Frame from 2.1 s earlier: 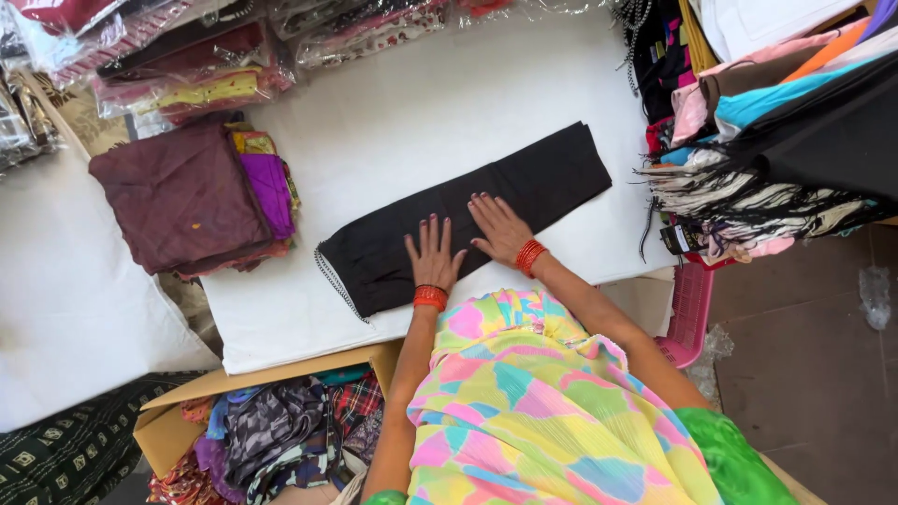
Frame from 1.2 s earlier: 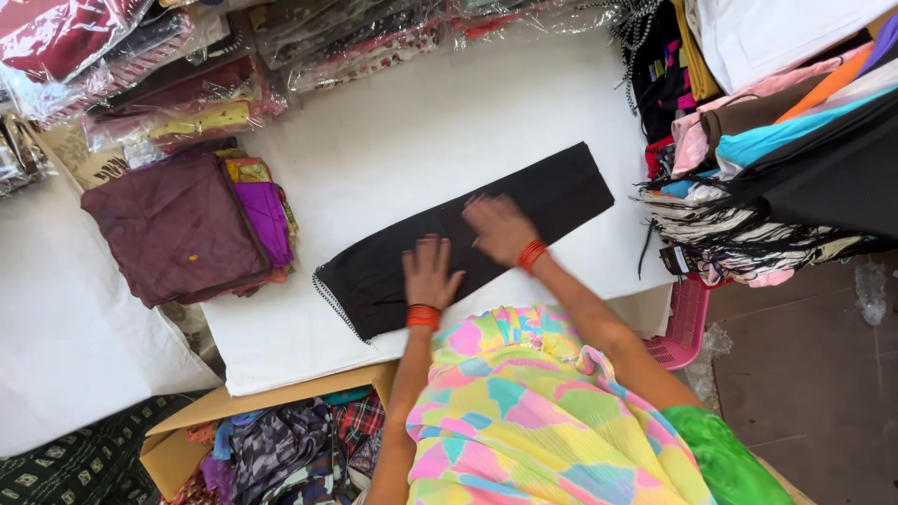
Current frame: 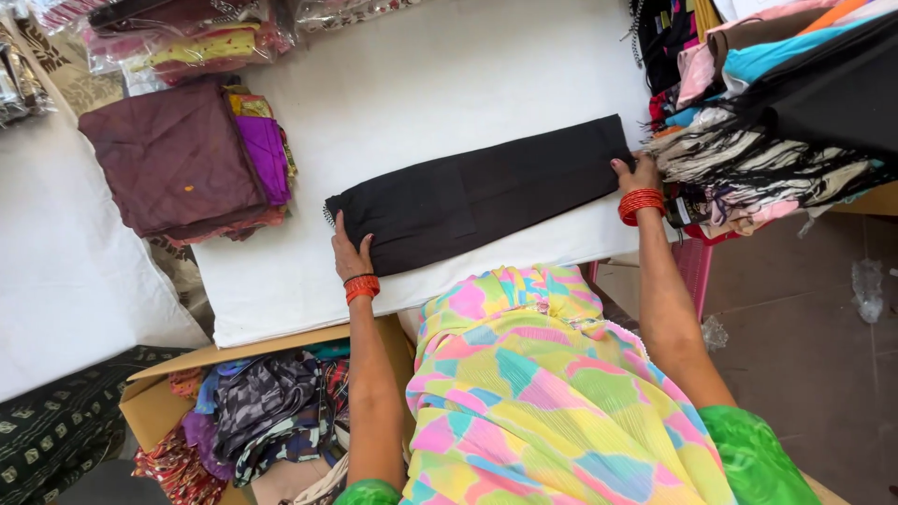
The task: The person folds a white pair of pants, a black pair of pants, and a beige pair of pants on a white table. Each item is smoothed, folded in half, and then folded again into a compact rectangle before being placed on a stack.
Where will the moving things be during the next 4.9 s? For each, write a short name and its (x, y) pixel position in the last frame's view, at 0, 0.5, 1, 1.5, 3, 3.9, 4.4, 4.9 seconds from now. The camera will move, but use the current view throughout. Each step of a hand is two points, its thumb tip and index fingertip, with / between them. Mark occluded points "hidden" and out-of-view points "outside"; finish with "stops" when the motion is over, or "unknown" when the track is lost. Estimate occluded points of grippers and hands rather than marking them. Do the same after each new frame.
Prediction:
left hand: (371, 235)/(335, 211) (373, 258)/(354, 234) (404, 234)/(390, 212) (452, 226)/(447, 211) (459, 216)/(448, 209) (430, 240)/(411, 227) (414, 217)/(395, 204) (438, 228)/(434, 226)
right hand: (615, 160)/(635, 153) (623, 169)/(633, 162) (619, 188)/(639, 183) (608, 173)/(620, 175) (595, 161)/(615, 126) (578, 137)/(603, 107) (451, 209)/(427, 189) (371, 204)/(345, 205)

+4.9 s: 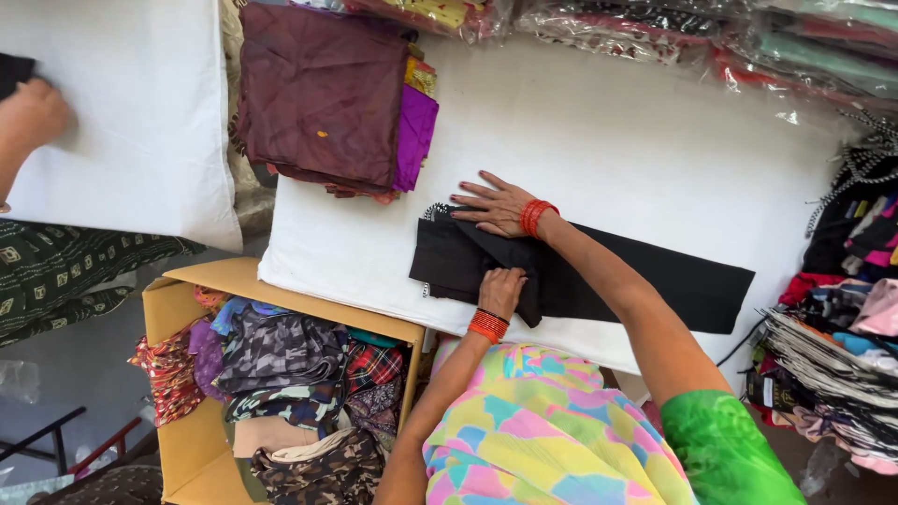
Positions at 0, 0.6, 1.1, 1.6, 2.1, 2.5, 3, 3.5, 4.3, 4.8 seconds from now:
black drawstring pants: (575, 274) (579, 277) (585, 289) (579, 280) (582, 284) (571, 282) (573, 304) (587, 288) (579, 280) (588, 281)
left hand: (524, 278)/(522, 274) (533, 277)/(528, 274) (550, 305)/(561, 290) (509, 308)/(520, 299) (533, 267)/(525, 272) (535, 279)/(526, 275) (516, 310)/(554, 298) (497, 296)/(525, 286) (493, 306)/(486, 265) (477, 301)/(487, 265)
right hand: (476, 225)/(450, 212) (527, 246)/(511, 220) (723, 299)/(775, 296) (554, 308)/(571, 274) (499, 365)/(481, 342) (493, 347)/(488, 309) (444, 351)/(433, 314) (604, 333)/(636, 308) (716, 295)/(758, 276) (707, 300)/(762, 292)

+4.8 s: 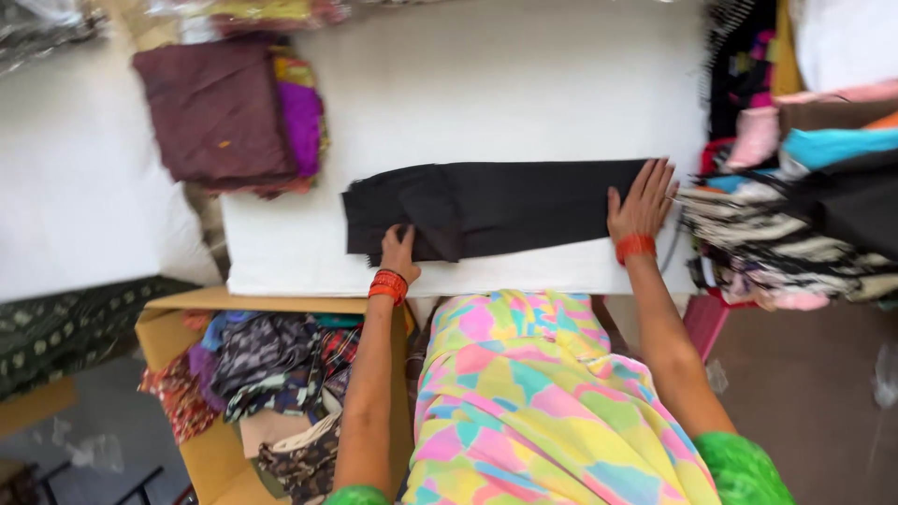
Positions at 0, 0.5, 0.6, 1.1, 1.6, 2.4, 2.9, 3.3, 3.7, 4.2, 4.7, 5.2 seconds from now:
black drawstring pants: (502, 209) (485, 203) (491, 203) (474, 217) (482, 210) (483, 206) (481, 206) (481, 206) (481, 206) (481, 206) (490, 205) (498, 230)
left hand: (410, 261)/(407, 225) (350, 227)/(328, 224) (355, 227)/(336, 225) (546, 261)/(552, 241) (364, 250)/(337, 234) (354, 254)/(344, 250) (399, 231)/(375, 202) (461, 214)/(451, 176) (387, 214)/(362, 184) (373, 182)/(364, 155) (363, 195)/(365, 186) (359, 248)/(353, 245)
right hand: (611, 187)/(653, 159) (608, 223)/(644, 204) (600, 226)/(631, 205) (596, 196)/(551, 194) (665, 190)/(615, 173) (637, 190)/(646, 192) (524, 212)/(544, 179) (493, 210)/(501, 172) (604, 173)/(639, 145) (604, 173)/(615, 132) (616, 178)/(608, 144) (613, 173)/(600, 152)

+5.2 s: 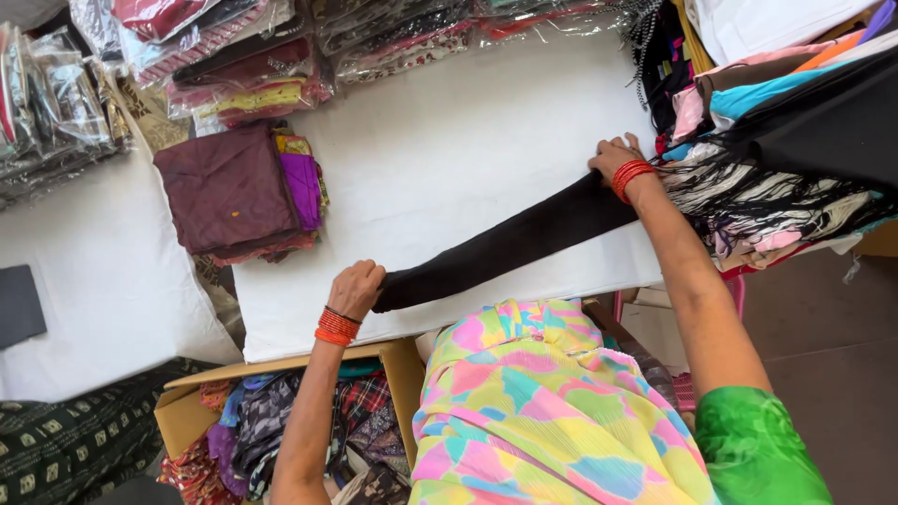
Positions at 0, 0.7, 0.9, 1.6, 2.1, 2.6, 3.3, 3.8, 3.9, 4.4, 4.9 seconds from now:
black drawstring pants: (508, 248) (481, 211) (482, 217) (492, 228) (492, 228) (492, 228) (492, 228) (493, 229) (494, 233) (456, 244) (450, 244)
left hand: (381, 281)/(375, 277) (374, 277)/(379, 275) (367, 280)/(373, 278) (461, 231)/(449, 205) (408, 228)/(387, 204) (414, 223)/(386, 200) (416, 278)/(389, 251) (424, 268)/(398, 240) (433, 262)/(411, 237) (456, 223)/(481, 225) (481, 220)/(478, 210)
right hand: (605, 183)/(589, 166) (620, 188)/(612, 186) (621, 201)/(616, 199) (485, 247)/(485, 211) (599, 180)/(619, 146) (600, 176)/(630, 146) (608, 208)/(636, 179) (617, 202)/(650, 185) (618, 202)/(648, 190) (525, 235)/(530, 225) (493, 306)/(481, 282)

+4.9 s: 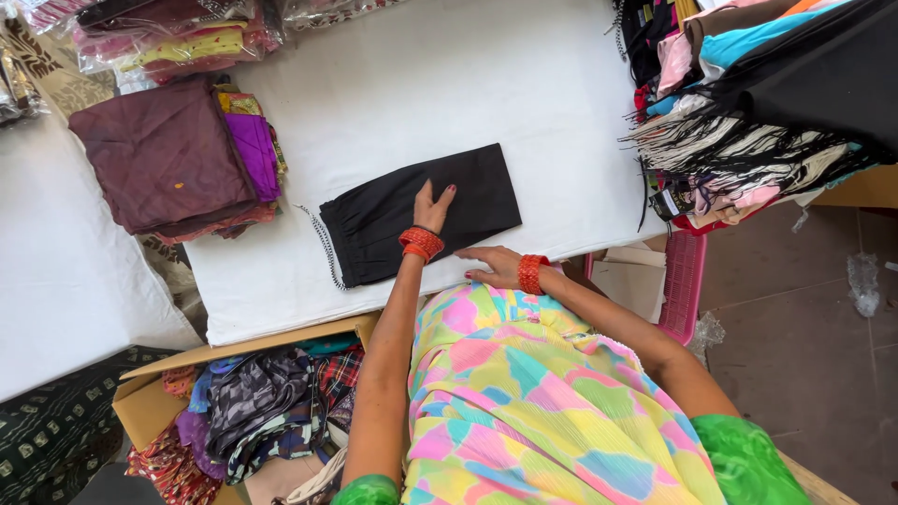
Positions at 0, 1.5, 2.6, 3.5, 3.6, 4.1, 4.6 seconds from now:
black drawstring pants: (421, 213) (419, 211) (461, 193) (461, 196) stops
left hand: (453, 186)/(449, 176) (443, 211)/(428, 194) (411, 200)/(440, 196) (435, 222)/(433, 228) (436, 225)/(426, 235) (423, 193)/(411, 178) (480, 202)/(475, 162)
right hand: (469, 275)/(456, 251) (489, 183)/(512, 169) (463, 228)/(456, 217) (502, 190)/(517, 178) (500, 193)/(514, 184) (494, 188)/(490, 185) (470, 226)/(473, 186)

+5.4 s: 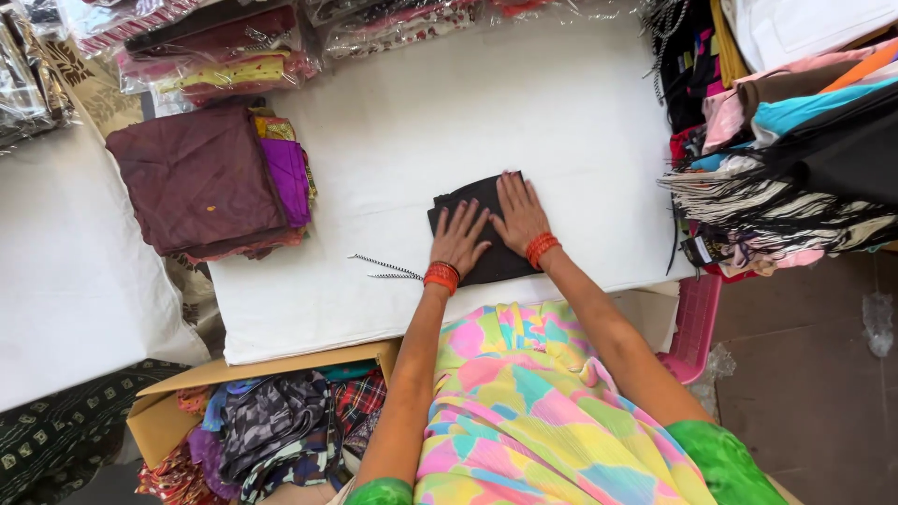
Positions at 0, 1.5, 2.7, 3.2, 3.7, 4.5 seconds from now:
black drawstring pants: (485, 230) (491, 161) outside outside outside hidden
left hand: (489, 243)/(486, 208) (519, 158)/(490, 153) outside (786, 5)/(756, 1) (533, 146)/(528, 135) (354, 478)/(349, 478)
right hand: (490, 217)/(500, 178) (641, 246)/(651, 222) (620, 249)/(627, 226) (647, 236)/(659, 211) (644, 240)/(653, 217) (609, 221)/(629, 197)

